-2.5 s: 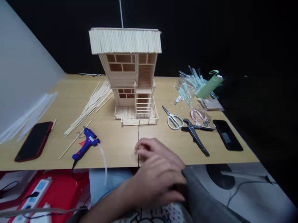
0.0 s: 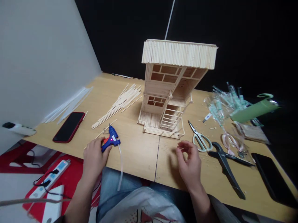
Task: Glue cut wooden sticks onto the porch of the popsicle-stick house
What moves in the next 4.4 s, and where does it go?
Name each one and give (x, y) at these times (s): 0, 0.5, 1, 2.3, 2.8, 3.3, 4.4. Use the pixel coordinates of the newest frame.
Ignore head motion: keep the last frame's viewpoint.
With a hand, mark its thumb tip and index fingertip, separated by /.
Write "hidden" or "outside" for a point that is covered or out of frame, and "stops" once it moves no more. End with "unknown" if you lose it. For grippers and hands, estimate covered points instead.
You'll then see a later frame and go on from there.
blue hot glue gun: (112, 139) (120, 138) (124, 125) stops
left hand: (111, 145)/(106, 138) (116, 144)/(117, 137) (121, 129)/(121, 125) (109, 122)/(107, 122) (150, 145)/(149, 136) (144, 132)/(147, 135) (149, 137)/(148, 137)
right hand: (178, 148)/(181, 143) (177, 148)/(179, 144) (179, 148)/(181, 144) (183, 143)/(185, 143) (182, 142)/(185, 141) (178, 135)/(180, 130) (180, 130)/(180, 130)

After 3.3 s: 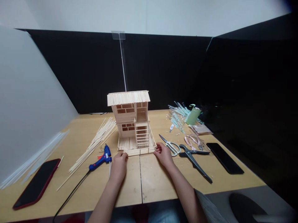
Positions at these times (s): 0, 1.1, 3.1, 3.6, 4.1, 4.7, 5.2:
thin wooden stick: (75, 170) (75, 170) (75, 170) (75, 170) (69, 172) (121, 143) (149, 105)
left hand: (125, 157)/(128, 159) (129, 160)/(129, 161) (93, 183)/(92, 194) (81, 182)/(81, 185) (58, 183)/(58, 188) (112, 151)/(119, 147) (125, 130)/(122, 120)
right hand: (153, 150)/(154, 145) (153, 145)/(155, 145) (144, 195)/(143, 173) unknown

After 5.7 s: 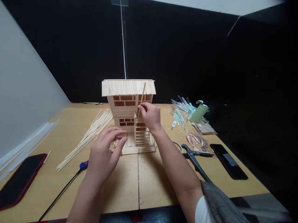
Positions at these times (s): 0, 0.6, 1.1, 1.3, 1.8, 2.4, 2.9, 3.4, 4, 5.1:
thin wooden stick: (142, 100) (139, 99) (139, 98) (139, 100) (138, 99) (143, 97) (143, 118) (157, 152) (154, 150) (153, 161)
dark grey cutting shears: (195, 159) (195, 159) (195, 159) (195, 159) (195, 159) (195, 159) (195, 159) (197, 158) (182, 165) (159, 171)
left hand: (125, 138)/(126, 134) (126, 138)/(127, 134) (131, 128)/(133, 127) (132, 114)/(133, 115) (138, 102)/(138, 102) (146, 102)/(144, 102) (146, 126)/(147, 127) (158, 156)/(156, 158) (153, 154)/(151, 158) (152, 162)/(150, 169)
right hand: (139, 106)/(138, 106) (137, 106)/(137, 108) (137, 105)/(138, 109) (137, 106)/(138, 110) (139, 105)/(138, 109) (143, 105)/(141, 111) (159, 138)/(158, 133) (199, 170)/(197, 150) (182, 175)/(177, 168) (158, 183)/(158, 180)

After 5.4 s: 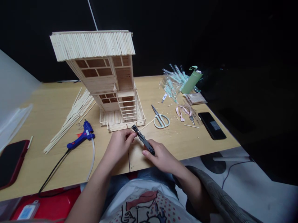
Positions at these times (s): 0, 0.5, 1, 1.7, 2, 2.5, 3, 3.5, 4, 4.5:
thin wooden stick: (137, 132) hidden hidden (113, 74) (115, 78) (116, 79) (117, 81) (115, 79) (116, 81) (115, 82)
dark grey cutting shears: (145, 141) (157, 140) (164, 133) (173, 125) (173, 125) (173, 124) (173, 124) (173, 125) (174, 127) (174, 127)
short wooden stick offcut: hidden (159, 128) (200, 133) stops
left hand: (136, 133)/(136, 139) (149, 133)/(148, 139) (153, 129)/(154, 133) (111, 67)/(110, 65) (114, 71)/(112, 68) (115, 72)/(113, 73) (115, 74)/(114, 76) stops
right hand: (143, 151)/(144, 148) (151, 148)/(152, 152) unknown

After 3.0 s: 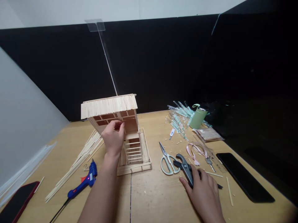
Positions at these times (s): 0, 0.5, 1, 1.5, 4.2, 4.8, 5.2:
right hand: (183, 176)/(192, 166) (184, 176)/(192, 167) (180, 170)/(188, 160) (126, 132)/(126, 126) (128, 132)/(126, 133) stops

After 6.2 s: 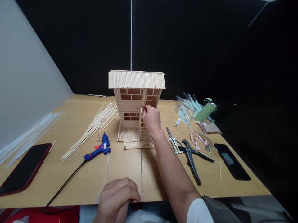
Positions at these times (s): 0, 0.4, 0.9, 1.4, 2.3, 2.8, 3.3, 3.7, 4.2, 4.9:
thin wooden stick: (144, 105) (145, 105) (144, 105) (144, 104) (145, 104) (144, 104) (144, 104) (151, 101) (144, 158) (152, 156)
left hand: (126, 189)/(138, 206) (128, 190)/(139, 205) (128, 189)/(139, 204) (130, 190)/(141, 205) (129, 190)/(140, 204) (131, 188)/(141, 203) (133, 189)/(143, 200) (136, 164)/(137, 163) (142, 160)/(139, 161) (148, 165)/(148, 167)
right hand: (146, 109)/(143, 112) (145, 109)/(142, 111) (146, 109)/(143, 111) (146, 109)/(143, 112) (145, 109)/(143, 111) (145, 108)/(143, 112) (146, 109)/(143, 112) (150, 107)/(147, 110) (148, 163)/(148, 161) (156, 158)/(155, 161)

